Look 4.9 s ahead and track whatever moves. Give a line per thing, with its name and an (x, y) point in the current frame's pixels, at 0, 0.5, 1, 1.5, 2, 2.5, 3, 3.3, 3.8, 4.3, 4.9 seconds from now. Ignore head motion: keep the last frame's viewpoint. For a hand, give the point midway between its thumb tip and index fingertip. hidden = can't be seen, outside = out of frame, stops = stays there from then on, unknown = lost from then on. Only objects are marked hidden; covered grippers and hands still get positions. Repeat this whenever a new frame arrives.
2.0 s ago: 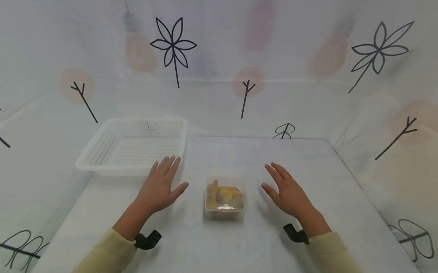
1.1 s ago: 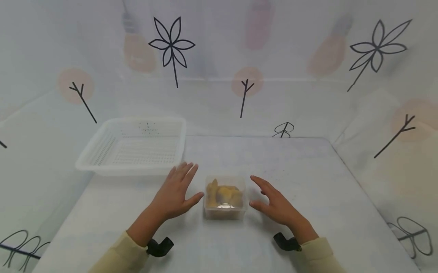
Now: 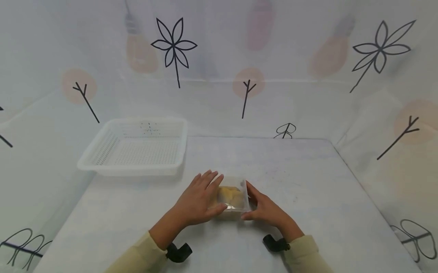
left hand: (231, 191) (235, 197) (236, 202) (236, 204) (236, 204) (236, 205) (233, 203) (233, 194) (232, 183) (225, 158) (219, 148)

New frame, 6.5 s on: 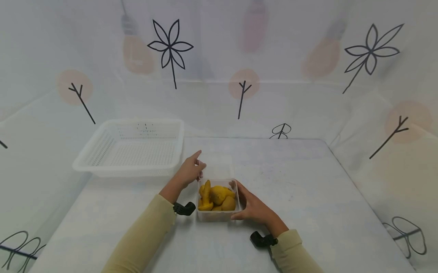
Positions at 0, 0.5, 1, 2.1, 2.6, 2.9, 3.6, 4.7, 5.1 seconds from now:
yellow toy chicken wing: (219, 193) (219, 193) (219, 193) (219, 193) (219, 193) (222, 193) (221, 194) (218, 186) (214, 178)
left hand: (210, 157) (207, 154) (209, 158) (223, 186) (228, 193) (230, 196) (229, 197) (221, 189) (216, 181)

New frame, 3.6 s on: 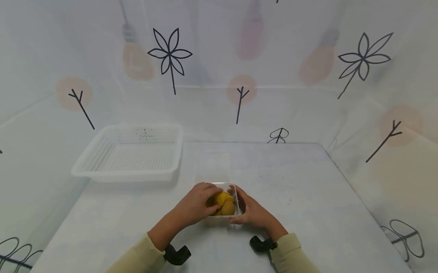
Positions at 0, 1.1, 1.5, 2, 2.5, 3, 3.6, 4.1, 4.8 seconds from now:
yellow toy chicken wing: (220, 197) (217, 189) (213, 182) (202, 170) (190, 160) (177, 153) (161, 147) (148, 149) (141, 156)
left hand: (228, 201) (220, 192) (215, 184) (204, 173) (190, 162) (176, 155) (161, 150) (148, 150) (143, 157)

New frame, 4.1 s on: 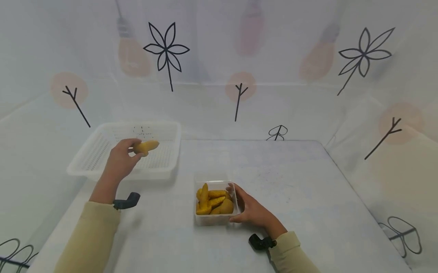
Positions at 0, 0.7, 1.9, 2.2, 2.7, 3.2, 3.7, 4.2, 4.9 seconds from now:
yellow toy chicken wing: (145, 147) (138, 155) hidden hidden (134, 166) stops
left hand: (145, 149) (140, 156) (147, 151) (156, 154) (172, 162) (187, 171) (201, 183) (209, 187) (214, 191)

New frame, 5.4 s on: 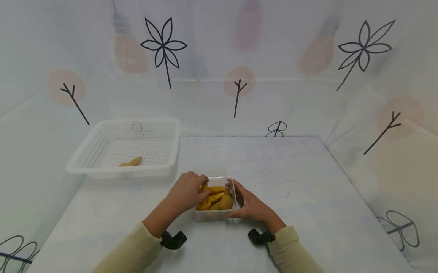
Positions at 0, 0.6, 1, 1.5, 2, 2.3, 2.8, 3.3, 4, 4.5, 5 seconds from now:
yellow toy chicken wing: (204, 195) (207, 195) (207, 194) (203, 185) (196, 172) (187, 164) (173, 153) (161, 149) (150, 148) (144, 151) (140, 154)
left hand: (215, 189) (218, 187) (218, 187) (213, 178) (205, 164) (195, 156) (179, 144) (167, 140) (155, 140) (149, 144) (146, 148)

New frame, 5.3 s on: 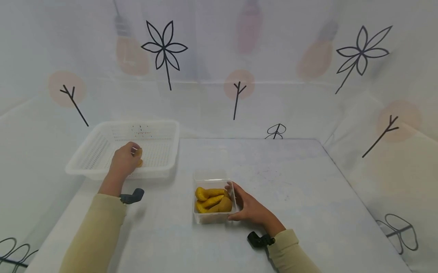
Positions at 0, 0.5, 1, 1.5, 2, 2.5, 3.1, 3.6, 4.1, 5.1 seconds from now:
yellow toy chicken wing: (139, 157) (149, 161) (157, 164) stops
left hand: (144, 151) (144, 152) (144, 152) (151, 153) (168, 158) (183, 165) (199, 177) (215, 191) (225, 198) (235, 204)

